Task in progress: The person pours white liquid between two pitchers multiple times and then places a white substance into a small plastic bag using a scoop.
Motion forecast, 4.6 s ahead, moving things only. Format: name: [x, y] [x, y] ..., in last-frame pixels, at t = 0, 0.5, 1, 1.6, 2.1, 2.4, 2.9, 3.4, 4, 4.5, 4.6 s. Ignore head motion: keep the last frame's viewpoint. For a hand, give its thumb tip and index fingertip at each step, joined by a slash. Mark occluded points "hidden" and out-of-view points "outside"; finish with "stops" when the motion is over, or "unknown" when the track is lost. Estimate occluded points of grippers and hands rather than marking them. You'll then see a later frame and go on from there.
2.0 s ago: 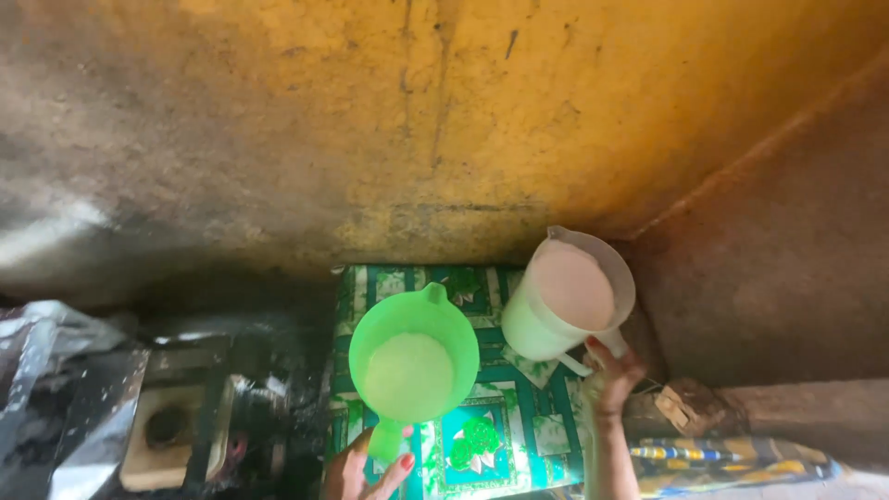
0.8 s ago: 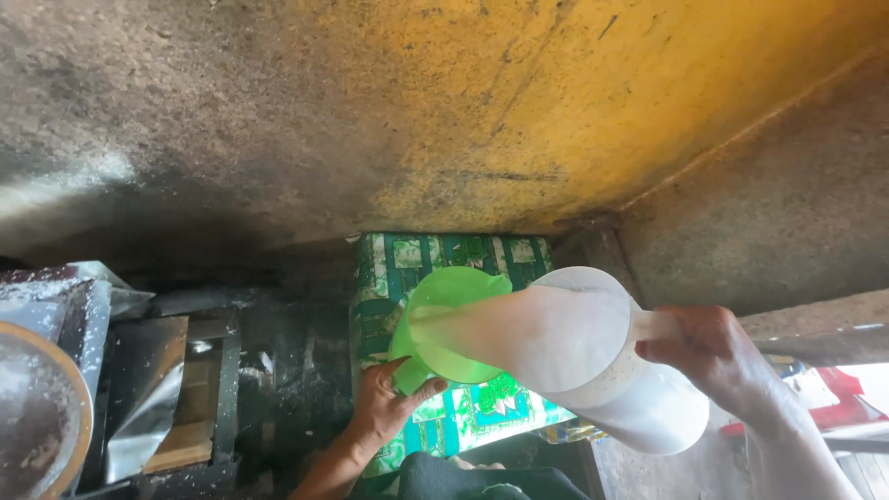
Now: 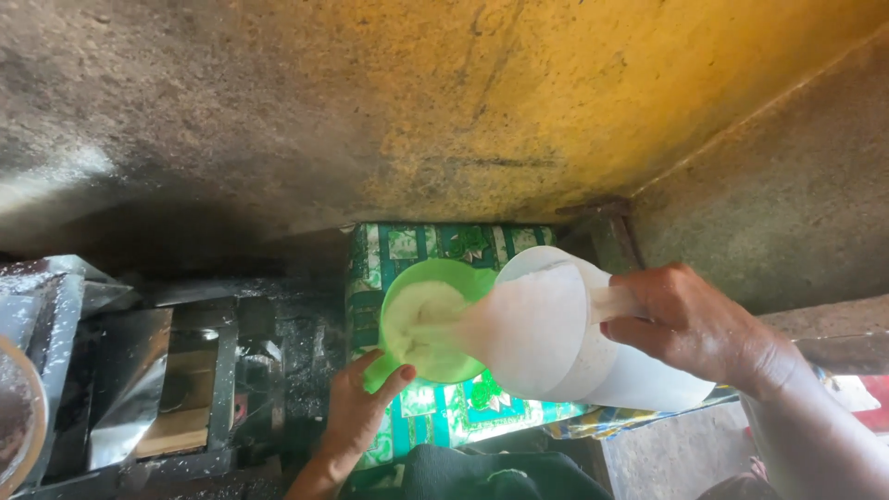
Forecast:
green plastic pitcher: [432, 324] [432, 322] [432, 323] [431, 310] [455, 315] [471, 318] [513, 289] [515, 282] [505, 279] [502, 270] [501, 269]
translucent white plastic pitcher: [590, 337] [585, 308] [589, 310] [576, 310] [547, 292] [548, 297] [546, 296] [549, 297] stops
left hand: [411, 368]/[409, 355] [411, 353]/[400, 356] [402, 357]/[392, 357] [386, 338]/[376, 362] unknown
right hand: [606, 328]/[645, 329] [608, 309]/[641, 303] [602, 314]/[629, 308] [651, 326]/[645, 324] [587, 339]/[585, 337] [581, 344]/[581, 353] stops

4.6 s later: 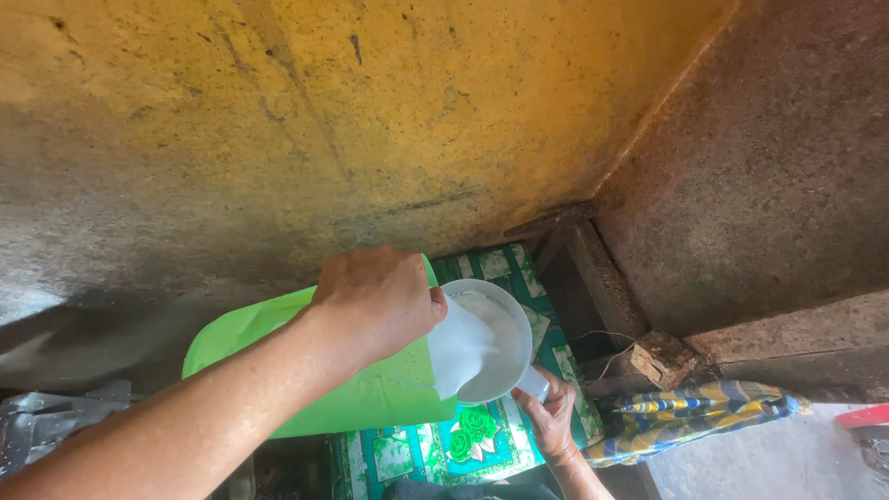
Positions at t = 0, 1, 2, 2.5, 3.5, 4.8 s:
green plastic pitcher: [335, 358] [325, 365] [372, 379] [358, 382] [358, 378] [361, 375]
translucent white plastic pitcher: [482, 342] [482, 338] [515, 362] [496, 385] [466, 379] [464, 350]
left hand: [438, 288]/[406, 303] [407, 313]/[367, 340] [322, 413]/[333, 418] [316, 412]/[322, 444] [313, 415]/[313, 449] [319, 411]/[322, 441]
right hand: [517, 390]/[521, 399] [513, 390]/[518, 391] [587, 423]/[590, 404] [561, 395]/[573, 383] [485, 372]/[511, 380] [486, 363]/[519, 351]

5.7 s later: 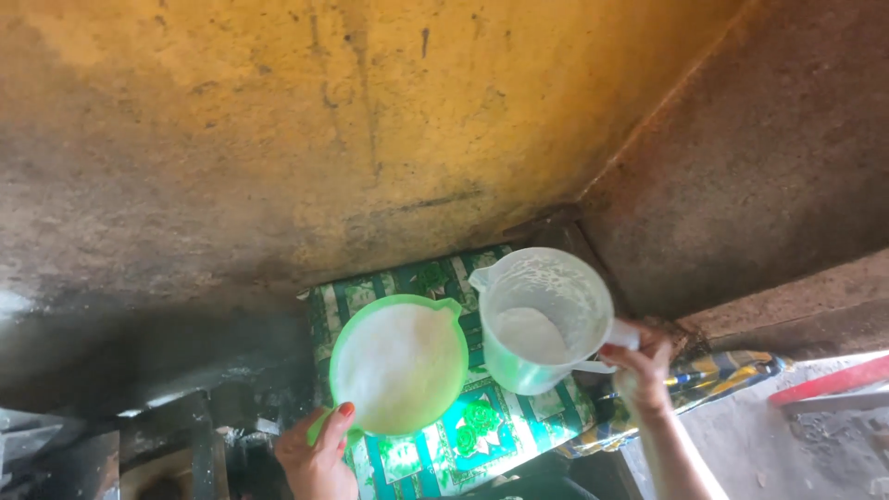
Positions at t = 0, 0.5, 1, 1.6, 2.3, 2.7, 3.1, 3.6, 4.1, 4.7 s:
green plastic pitcher: [399, 368] [404, 384] [414, 359] [419, 340] [399, 340] [396, 340] [389, 338] [385, 343] [406, 357] [361, 383]
translucent white plastic pitcher: [542, 319] [500, 335] [499, 334] [502, 332] [504, 335] [502, 335] [504, 335] [507, 332] [501, 333] [505, 342]
left hand: [345, 406]/[334, 413] [356, 378]/[323, 378] [401, 323]/[367, 354] [458, 276]/[414, 302] [482, 276]/[459, 284] [490, 273]/[465, 278] [496, 274]/[470, 282] [501, 282]/[483, 294] [382, 320]/[350, 345] [299, 420]/[308, 432]
right hand: [603, 350]/[601, 336] [537, 385]/[546, 393] [530, 384]/[536, 389] [532, 382]/[536, 387] [531, 384]/[535, 391] [533, 385]/[534, 390] [535, 385]/[533, 388] [533, 382]/[537, 389] [534, 385]/[538, 383] [559, 396]/[562, 393]

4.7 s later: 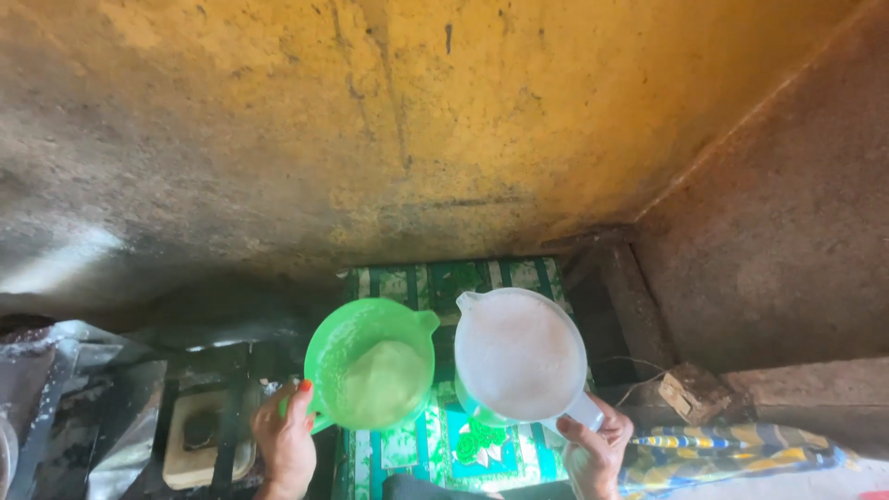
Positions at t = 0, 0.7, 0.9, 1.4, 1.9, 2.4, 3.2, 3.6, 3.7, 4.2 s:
green plastic pitcher: [371, 365] [395, 360] [389, 360] [392, 354] [391, 354] [387, 357] [401, 355] [397, 356] [400, 359] [404, 378]
translucent white plastic pitcher: [518, 357] [533, 379] [525, 379] [516, 363] [509, 362] [508, 350] [511, 334] [533, 335] [539, 337] [529, 348]
left hand: [307, 386]/[314, 399] [355, 381]/[363, 401] [350, 381]/[354, 410] [350, 379]/[358, 404] [352, 381]/[366, 394] [370, 384]/[341, 413] [369, 389]/[361, 385] [355, 388]/[351, 405] [355, 390]/[348, 404] [346, 397]/[337, 406]
right hand: [564, 426]/[569, 425] [603, 401]/[607, 367] [577, 389]/[578, 359] [546, 366]/[549, 371] [548, 358]/[556, 369] [533, 348]/[558, 348] [535, 342]/[561, 336] [602, 351]/[609, 357] [616, 358]/[628, 366] [568, 405]/[573, 395]

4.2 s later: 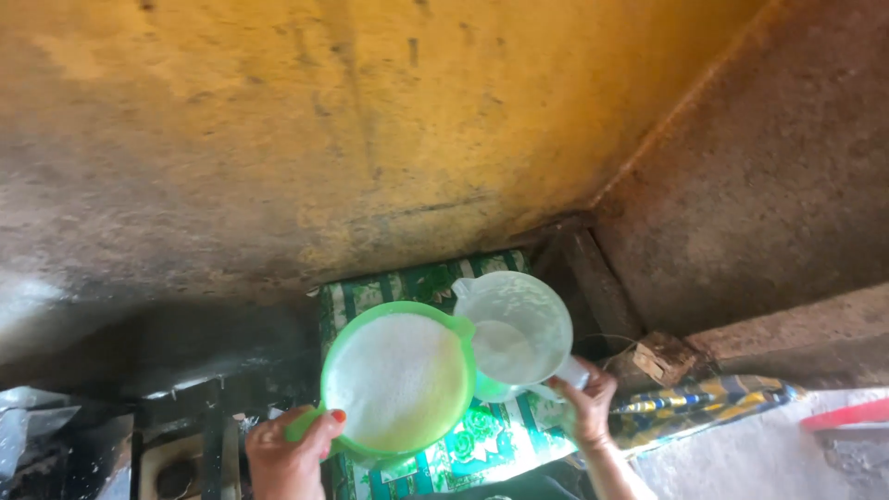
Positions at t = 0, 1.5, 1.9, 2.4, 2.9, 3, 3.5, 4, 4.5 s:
green plastic pitcher: [396, 383] [429, 338] [428, 340] [421, 339] [419, 344] [417, 343] [397, 358] [397, 351] [422, 351]
left hand: [340, 413]/[332, 423] [449, 299]/[409, 320] [449, 302]/[411, 320] [460, 300]/[425, 306] [437, 314]/[400, 335] [417, 320]/[376, 346] [341, 384]/[349, 406] [355, 396]/[353, 431] [384, 338]/[356, 352]
right hand: [552, 383]/[556, 372] [543, 388]/[549, 398] [545, 388]/[553, 400] [546, 387]/[550, 397] [548, 386]/[548, 394] [548, 385]/[551, 397] [549, 385]/[557, 401] [552, 386]/[556, 393] [546, 388]/[550, 398]

